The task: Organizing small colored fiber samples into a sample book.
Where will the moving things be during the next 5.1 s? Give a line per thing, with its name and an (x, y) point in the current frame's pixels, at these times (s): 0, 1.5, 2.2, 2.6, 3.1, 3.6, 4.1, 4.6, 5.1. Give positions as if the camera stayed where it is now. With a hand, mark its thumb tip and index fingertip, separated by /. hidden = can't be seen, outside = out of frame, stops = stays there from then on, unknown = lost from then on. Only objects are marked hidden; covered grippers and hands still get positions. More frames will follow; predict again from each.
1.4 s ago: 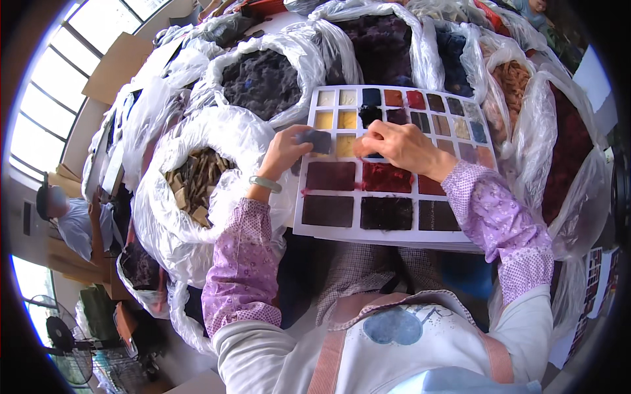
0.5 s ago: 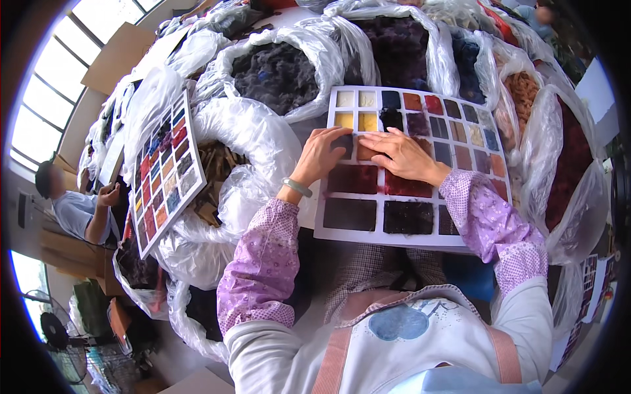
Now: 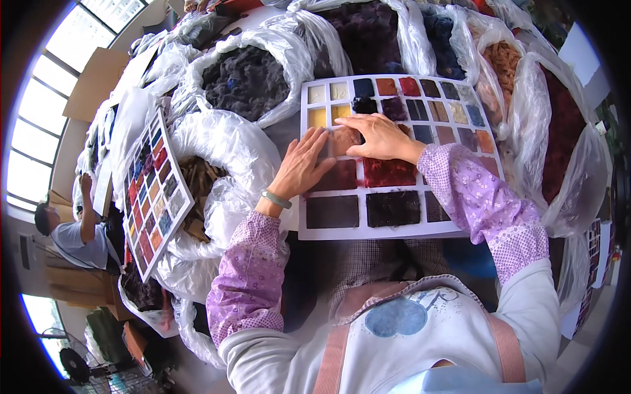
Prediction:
black fur swatch: hidden hidden hidden hidden hidden hidden hidden (183, 294) (306, 93)
tan fabric swatch: hidden hidden hidden hidden hidden hidden hidden (193, 216) (340, 91)
left hand: (331, 163)/(325, 131) (231, 87)/(231, 82) (311, 116)/(304, 100) (319, 123)/(315, 110) (307, 156)/(305, 131) (253, 323)/(241, 319) (245, 320)/(231, 316) (178, 295)/(167, 286) (302, 91)/(303, 80)
right hand: (349, 151)/(339, 121) (378, 26)/(376, 24) (348, 99)/(340, 93) (348, 112)/(346, 108) (326, 114)/(327, 108) (216, 174)/(218, 174) (213, 226)/(207, 215) (204, 205)/(207, 200) (335, 82)/(332, 80)

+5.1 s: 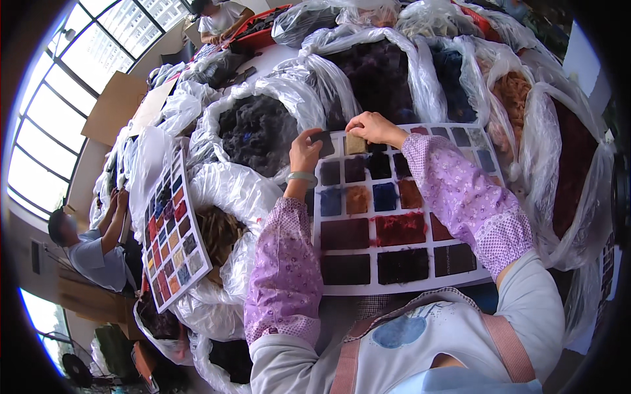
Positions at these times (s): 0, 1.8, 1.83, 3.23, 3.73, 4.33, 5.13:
sample card with swatch grid: (173, 229) (172, 233) (175, 233) (411, 201) stops
black fur swatch: hidden hidden hidden hidden hidden (209, 366) (344, 136)
left hand: (318, 142)/(319, 131) (157, 312)/(160, 306) (159, 313)/(162, 308) (234, 338)/(224, 333) (264, 347)/(249, 344) (209, 362)/(202, 359) (336, 155)/(347, 143)
right hand: (350, 133)/(347, 130) (197, 235)/(206, 231) (203, 223)/(211, 220) (380, 115)/(374, 109) (229, 229)/(231, 228) (193, 253)/(190, 251) (359, 130)/(361, 126)

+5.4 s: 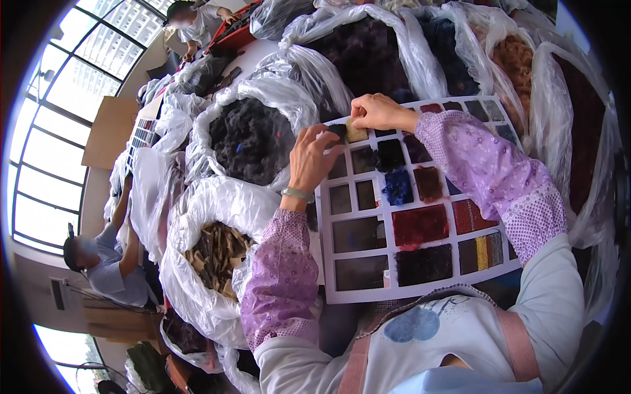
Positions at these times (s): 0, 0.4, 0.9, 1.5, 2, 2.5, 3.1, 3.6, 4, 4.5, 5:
dark grey fur swatch: hidden hidden hidden hidden hidden hidden (309, 141) (334, 160) stops
dark purple fur swatch: hidden hidden hidden hidden hidden hidden (372, 121) (371, 125) (375, 103) (362, 151) (352, 162)
left hand: (336, 147)/(337, 130) (342, 149)/(338, 130) (329, 127)/(331, 126) (342, 132)/(335, 122) (337, 143)/(334, 127) (278, 146)/(277, 142) (303, 149)/(297, 142) (335, 174)/(333, 167) (357, 150)/(361, 144) (317, 189)/(316, 168) (328, 171)/(327, 168)
right hand: (355, 126)/(358, 118) (358, 132)/(353, 116) (357, 133)/(354, 123) (358, 131)/(354, 119) (358, 119)/(355, 112) (364, 56)/(355, 50) (369, 111)/(365, 102) (369, 112)/(364, 106) (375, 91)/(370, 82) (358, 142)/(360, 136) (353, 151)/(350, 150)

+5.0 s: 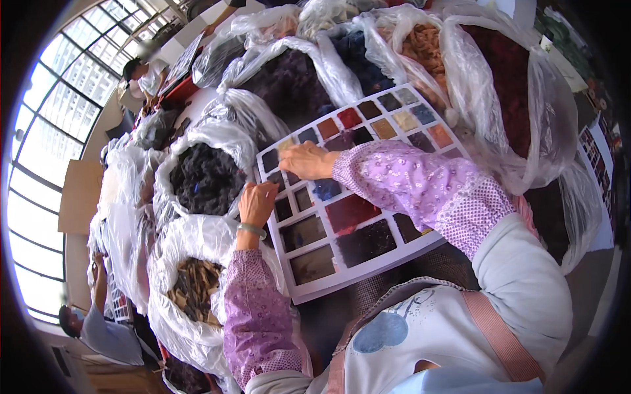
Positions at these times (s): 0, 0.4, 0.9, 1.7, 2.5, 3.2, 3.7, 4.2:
blue-grey fur swatch: hidden hidden hidden (286, 115) (284, 202) hidden hidden (284, 203)
orange fur swatch: hidden hidden (411, 58) (430, 65) (307, 192) (301, 201) (306, 193) (306, 193)
left hand: (276, 189)/(276, 186) (309, 115)/(314, 111) (345, 53)/(335, 43) (278, 125)/(278, 102) (270, 206)/(273, 201) (299, 217)/(287, 193) (354, 147)/(360, 126) (500, 88)/(505, 89)
right hand: (294, 167)/(292, 167) (423, 66)/(421, 65) (409, 65)/(408, 58) (429, 62)/(424, 53) (307, 183)/(308, 175) (301, 189)/(299, 185) (540, 138)/(538, 139) (528, 226)/(542, 212)

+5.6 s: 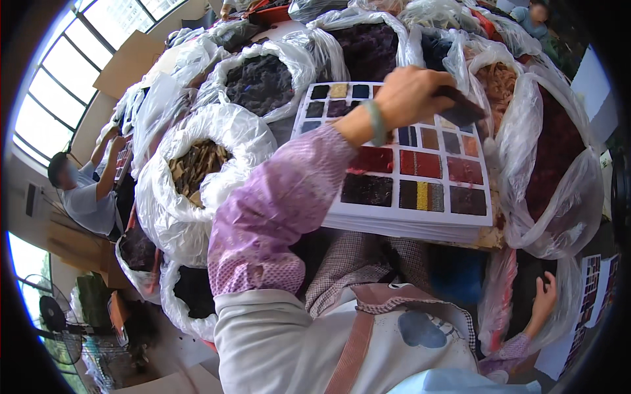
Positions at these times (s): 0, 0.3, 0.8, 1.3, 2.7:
large burgundy fur swatch: (459, 106) (309, 150) (313, 138) (291, 134) (319, 154)
large dark brown swatch: hidden (467, 188) (311, 186) (304, 181) (316, 185)
left hand: (451, 105)/(454, 93) (294, 155)/(295, 145) (294, 147)/(293, 138) (281, 151)/(281, 149) (300, 165)/(304, 158)
right hand: (539, 283)/(545, 276) (473, 205)/(479, 185) (331, 201)/(324, 199) (322, 199)/(318, 192) (509, 268)/(511, 275)

